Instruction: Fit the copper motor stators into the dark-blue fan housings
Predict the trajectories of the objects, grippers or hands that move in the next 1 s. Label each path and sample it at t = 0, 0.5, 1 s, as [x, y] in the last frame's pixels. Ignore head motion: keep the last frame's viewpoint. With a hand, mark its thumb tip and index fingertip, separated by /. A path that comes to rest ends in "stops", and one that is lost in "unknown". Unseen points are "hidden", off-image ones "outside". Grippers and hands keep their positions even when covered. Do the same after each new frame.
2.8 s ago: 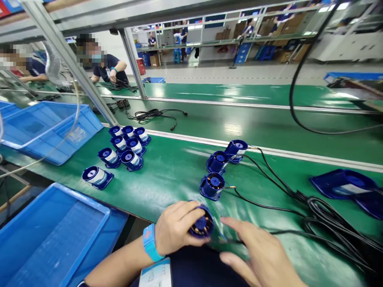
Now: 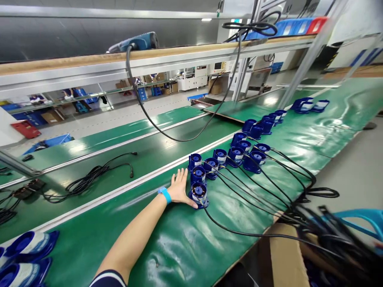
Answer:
dark-blue fan housing with stator and cable: [199, 195] [214, 196] [221, 197]
dark-blue fan housing with stator and cable: [198, 175] [204, 176] [208, 178]
dark-blue fan housing with stator and cable: [195, 162] [207, 160] [211, 159]
dark-blue fan housing with stator and cable: [211, 167] [222, 169] [225, 169]
left hand: [198, 207]/[187, 168] [213, 208]/[190, 168] [211, 196]/[198, 164]

